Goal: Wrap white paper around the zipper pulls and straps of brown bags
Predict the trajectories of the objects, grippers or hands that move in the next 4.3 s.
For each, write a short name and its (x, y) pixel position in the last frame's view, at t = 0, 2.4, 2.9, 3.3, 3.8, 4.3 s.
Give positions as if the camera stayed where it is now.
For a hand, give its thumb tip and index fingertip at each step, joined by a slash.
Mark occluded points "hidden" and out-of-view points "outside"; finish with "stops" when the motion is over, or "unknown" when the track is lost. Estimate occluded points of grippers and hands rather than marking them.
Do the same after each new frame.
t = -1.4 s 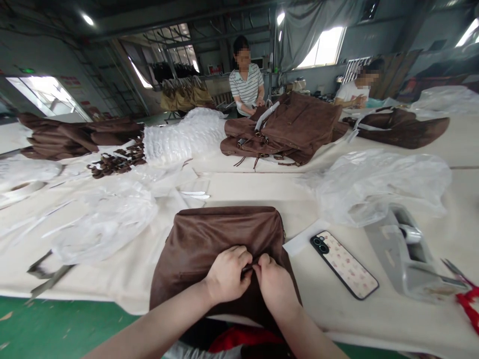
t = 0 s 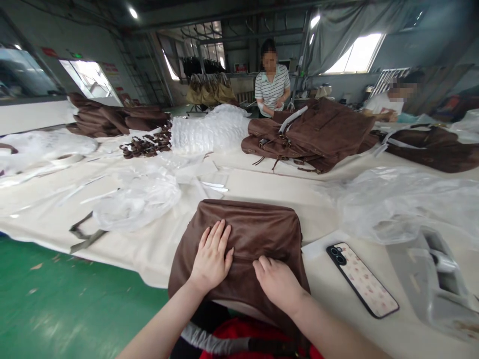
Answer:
brown leather shoulder bag: (239, 244) hidden (257, 220) (257, 221) (254, 223) (243, 228)
white paper strip: (320, 245) (324, 243) (300, 250) (213, 308) outside outside
right hand: (262, 269)/(258, 271) (334, 260)/(327, 242) (292, 268)/(285, 266) unknown

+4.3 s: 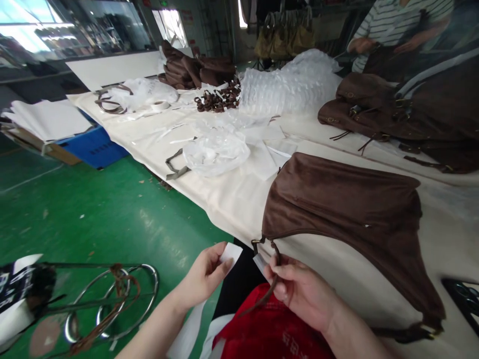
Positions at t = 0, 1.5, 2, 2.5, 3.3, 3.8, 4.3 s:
brown leather shoulder bag: (348, 211) (352, 206) (357, 206) (364, 205) (359, 204) stops
white paper strip: (202, 304) (251, 279) (249, 289) (246, 303) (226, 312) (237, 297) (245, 291)
left hand: (236, 259)/(230, 269) (253, 276)/(247, 288) unknown
right hand: (275, 270)/(275, 266) (268, 262)/(262, 267) unknown

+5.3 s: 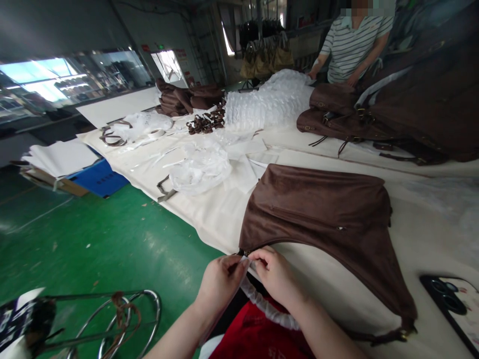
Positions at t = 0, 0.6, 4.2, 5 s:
brown leather shoulder bag: (322, 212) (317, 212) (308, 208) (308, 213)
left hand: (247, 261)/(246, 274) (239, 258)/(241, 266) unknown
right hand: (259, 262)/(249, 261) (244, 256)/(246, 274) (239, 261)/(240, 274) (243, 274)/(236, 282)

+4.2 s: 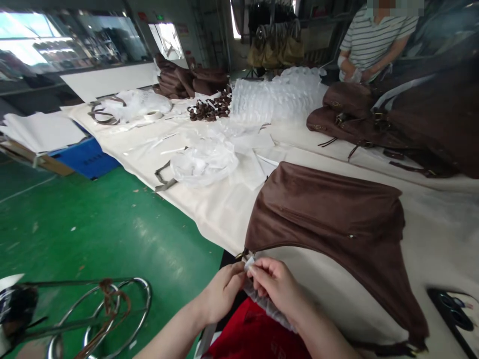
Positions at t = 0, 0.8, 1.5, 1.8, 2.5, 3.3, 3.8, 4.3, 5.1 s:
brown leather shoulder bag: (329, 214) (329, 217) (329, 220) (327, 219) (326, 219) (313, 219) (303, 203) (294, 187) (293, 212)
white paper strip: (249, 263) (246, 270) (244, 274) (245, 272) (245, 273) (245, 296) (313, 291) (388, 286) outside
right hand: (249, 264)/(248, 276) (250, 276)/(243, 284) (247, 279)/(247, 289) (248, 270)/(247, 291) (241, 279)/(241, 292) (244, 292)/(248, 294) unknown

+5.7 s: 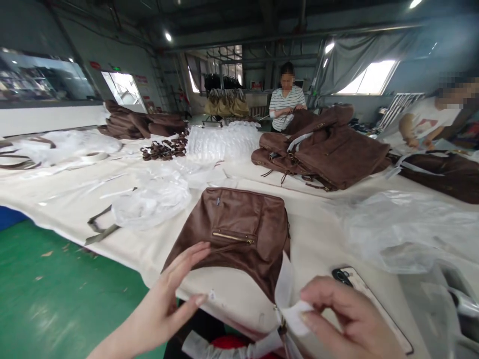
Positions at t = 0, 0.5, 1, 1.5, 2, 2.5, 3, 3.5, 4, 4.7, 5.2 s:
white paper strip: (288, 299) (191, 310) (232, 270) (175, 319) (186, 333) (197, 315) (206, 317) (186, 339) (224, 283) (207, 317) (211, 305)
left hand: (196, 293)/(205, 253) (207, 286)/(201, 302) (228, 274)/(228, 282) (188, 296)/(184, 310) (202, 319)/(194, 331) (194, 322)/(192, 327) (204, 325)/(200, 331) (209, 310)/(203, 322) (230, 278)/(224, 292) (227, 283)/(209, 299) (231, 271)/(216, 286)
right hand: (306, 314)/(301, 300) (236, 265)/(235, 265) (237, 257)/(235, 264) (234, 280)/(234, 279) (246, 261)/(244, 264) (243, 260)/(242, 263) (241, 261)/(241, 265) (237, 266)/(236, 269) (247, 254)/(239, 264) (251, 259)/(247, 260) (251, 249)/(243, 245)

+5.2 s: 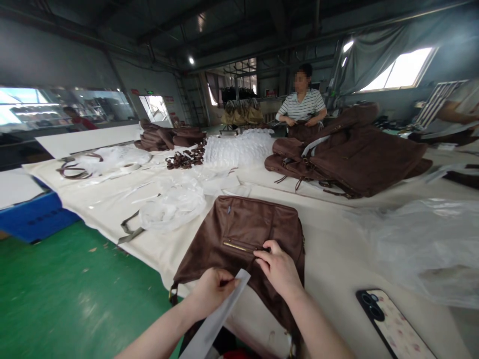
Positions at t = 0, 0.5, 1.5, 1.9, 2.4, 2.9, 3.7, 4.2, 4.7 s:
white paper strip: (219, 314) (229, 294) (256, 263) (259, 260) (254, 256) (256, 259) (254, 256) (213, 299) (248, 274)
left hand: (240, 281)/(225, 295) (251, 261)/(239, 274) (258, 253)/(253, 267) (254, 255)/(257, 264) (252, 258)/(254, 265) (253, 255)/(255, 263) (251, 259)/(254, 262) (255, 273)/(260, 258) (251, 259)/(255, 263)
right hand: (261, 258)/(254, 254) (267, 258)/(257, 254) (267, 264)/(258, 255) (262, 258)/(258, 267) (259, 257)/(258, 269) (257, 256)/(254, 267) (258, 258)/(257, 269) stops

